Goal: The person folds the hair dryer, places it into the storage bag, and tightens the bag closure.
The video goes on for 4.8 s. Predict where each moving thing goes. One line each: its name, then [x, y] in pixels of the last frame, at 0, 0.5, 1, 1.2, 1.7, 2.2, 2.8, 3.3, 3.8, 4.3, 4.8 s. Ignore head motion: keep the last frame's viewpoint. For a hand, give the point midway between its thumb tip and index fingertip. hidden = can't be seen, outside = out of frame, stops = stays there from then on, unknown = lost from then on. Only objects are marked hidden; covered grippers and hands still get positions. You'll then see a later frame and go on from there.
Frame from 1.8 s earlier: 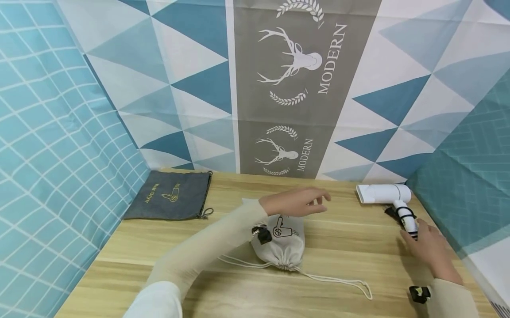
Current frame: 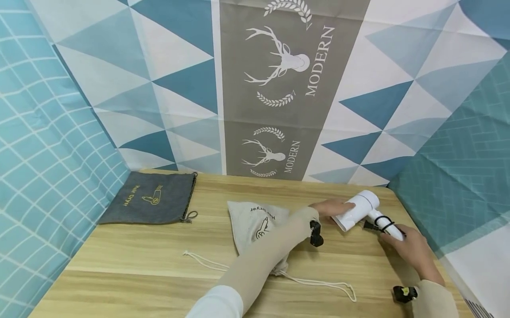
white folding hair dryer with black cord: [365, 211] [354, 210] [342, 209] [335, 211] [326, 211] [308, 217] [286, 222] [273, 229] [266, 232] [260, 238] [257, 238]
left hand: [351, 207] [344, 209] [336, 205] [333, 206] [322, 197] [306, 200] [283, 202] [271, 209] [262, 216] [254, 227] [250, 226]
right hand: [384, 234] [378, 228] [367, 224] [362, 224] [354, 221] [339, 226] [320, 235] [309, 241] [294, 249] [282, 261] [282, 260]

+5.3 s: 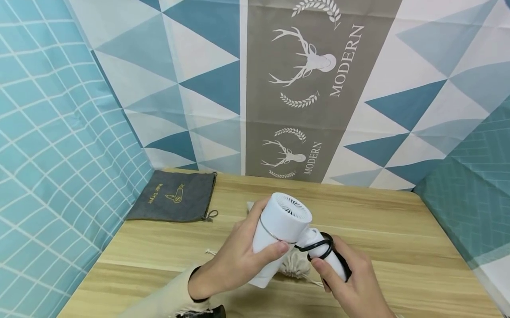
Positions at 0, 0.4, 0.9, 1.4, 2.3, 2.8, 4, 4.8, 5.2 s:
white folding hair dryer with black cord: [287, 238] [290, 241] [283, 253] [272, 265] [271, 269] [278, 270] [251, 232] [267, 223] [267, 226]
left hand: [281, 223] [283, 224] [279, 220] [272, 235] [268, 237] [271, 240] [228, 192] [246, 179] [244, 190]
right hand: [313, 258] [314, 256] [311, 262] [298, 270] [296, 269] [297, 260] [282, 260] [297, 259] [302, 251]

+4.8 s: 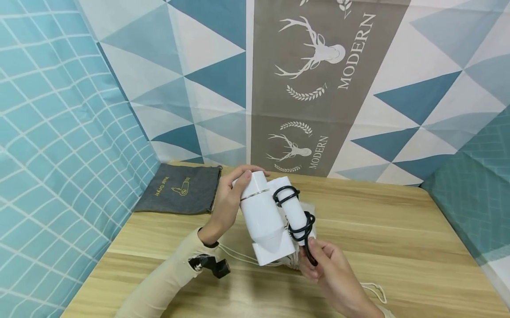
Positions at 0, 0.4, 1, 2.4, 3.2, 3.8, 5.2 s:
white folding hair dryer with black cord: [273, 217] [272, 221] [278, 218] [268, 229] [256, 225] [242, 234] [239, 246]
dark gray drawstring storage bag: [179, 188] [179, 188] [179, 188] [186, 200] [187, 212] [184, 221] [189, 211]
left hand: [252, 174] [250, 184] [218, 185] [211, 195] [218, 191] [222, 195] [228, 217]
right hand: [302, 254] [308, 246] [319, 237] [302, 240] [290, 235] [270, 243] [259, 261]

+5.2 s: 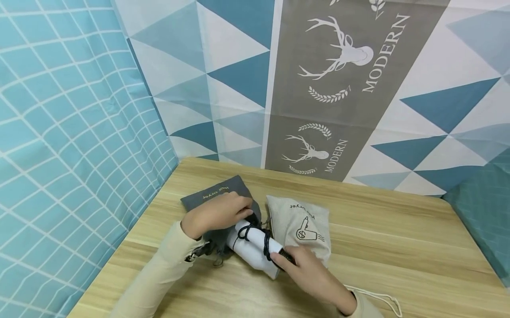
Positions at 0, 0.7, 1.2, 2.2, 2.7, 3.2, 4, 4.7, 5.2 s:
white folding hair dryer with black cord: [255, 246] [259, 244] [259, 250] [255, 258] [261, 238] hidden hidden hidden hidden
dark gray drawstring storage bag: [221, 209] [226, 225] [227, 225] [240, 233] [244, 224] [242, 223] [238, 216] [236, 220] [240, 221]
left hand: [244, 216] [253, 219] [256, 223] [258, 232] [254, 229] [255, 231] [257, 242] [264, 244] [256, 252]
right hand: [275, 262] [279, 251] [270, 261] [266, 266] [261, 240] [255, 238] [254, 232] [246, 251] [271, 259]

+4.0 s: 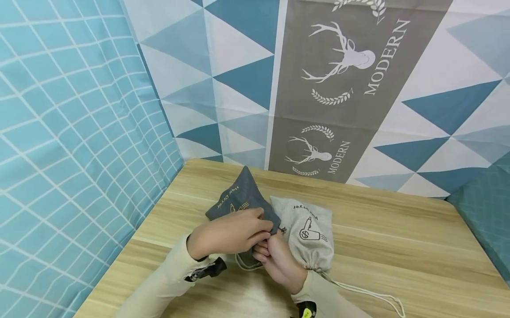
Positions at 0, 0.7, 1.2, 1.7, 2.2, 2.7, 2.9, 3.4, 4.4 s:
left hand: [261, 240] [267, 242] [259, 250] [238, 274] [234, 273] [225, 270] [220, 263] [208, 245] [182, 222]
right hand: [258, 230] [250, 249] [275, 258] [280, 233] [280, 230] [281, 226] [282, 228] [288, 245] [319, 248]

